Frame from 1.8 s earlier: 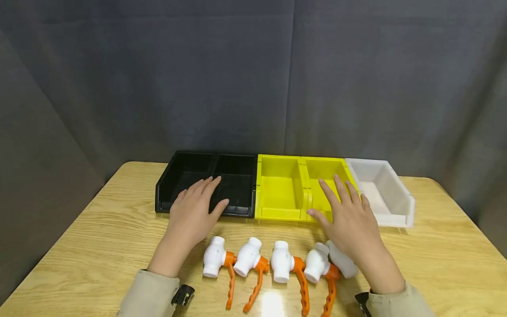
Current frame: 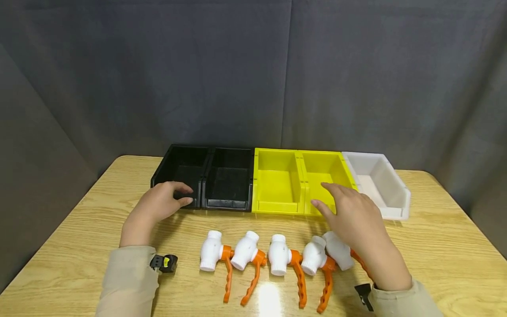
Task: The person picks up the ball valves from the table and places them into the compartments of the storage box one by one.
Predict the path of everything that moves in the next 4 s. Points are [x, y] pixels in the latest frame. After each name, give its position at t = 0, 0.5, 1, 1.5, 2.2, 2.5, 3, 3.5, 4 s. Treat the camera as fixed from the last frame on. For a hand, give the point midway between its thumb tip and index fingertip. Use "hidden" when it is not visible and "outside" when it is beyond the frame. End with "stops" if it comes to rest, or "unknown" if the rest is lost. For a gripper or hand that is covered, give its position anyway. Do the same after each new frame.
white ball valve with orange handle: [341, 252] [341, 252] [341, 252] [341, 252] [341, 252] [341, 252] [339, 250] [338, 248] [340, 242]
right hand: [315, 191] [317, 195] [320, 208] [327, 230] [326, 245] [325, 248] [324, 253] [329, 250] [331, 241]

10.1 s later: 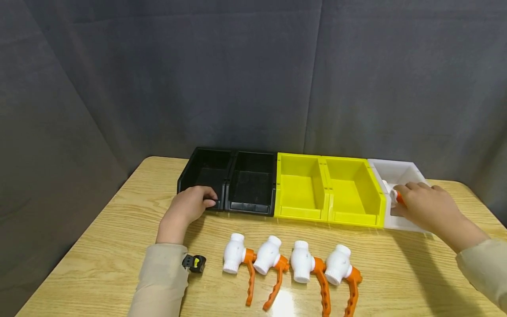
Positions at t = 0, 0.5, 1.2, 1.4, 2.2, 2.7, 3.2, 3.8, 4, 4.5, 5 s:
right hand: [386, 200] [400, 212] [377, 222] [374, 229] [343, 248] [325, 264] [324, 260] [324, 265] stops

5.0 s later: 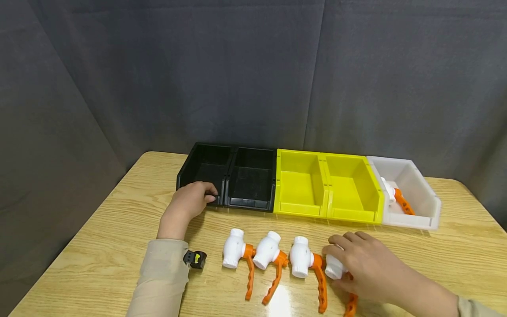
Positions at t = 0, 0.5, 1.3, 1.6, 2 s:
white ball valve with orange handle: [339, 262] [345, 257] [357, 238] [358, 232] [360, 219]
right hand: [325, 261] [331, 256] [343, 237] [344, 232] [346, 220]

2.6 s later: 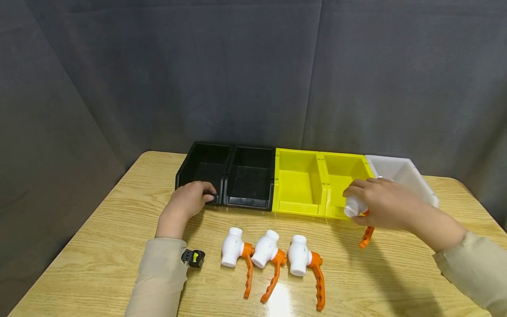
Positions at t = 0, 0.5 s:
white ball valve with orange handle: [358, 203] [354, 194]

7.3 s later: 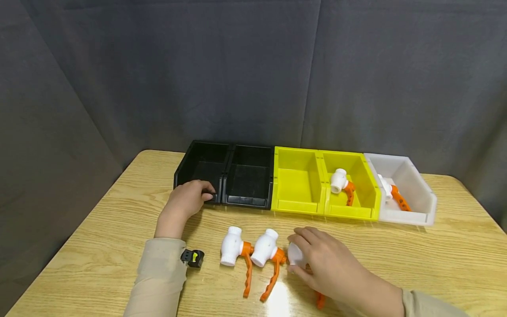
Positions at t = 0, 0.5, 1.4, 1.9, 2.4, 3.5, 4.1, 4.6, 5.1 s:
white ball valve with orange handle: [300, 255] [300, 255] [300, 255] [299, 256] [299, 255] [302, 240] [302, 237] [301, 229] [299, 214]
right hand: [287, 248] [287, 249] [288, 250] [286, 253] [287, 250] [290, 237] [290, 235] [291, 229] [290, 214]

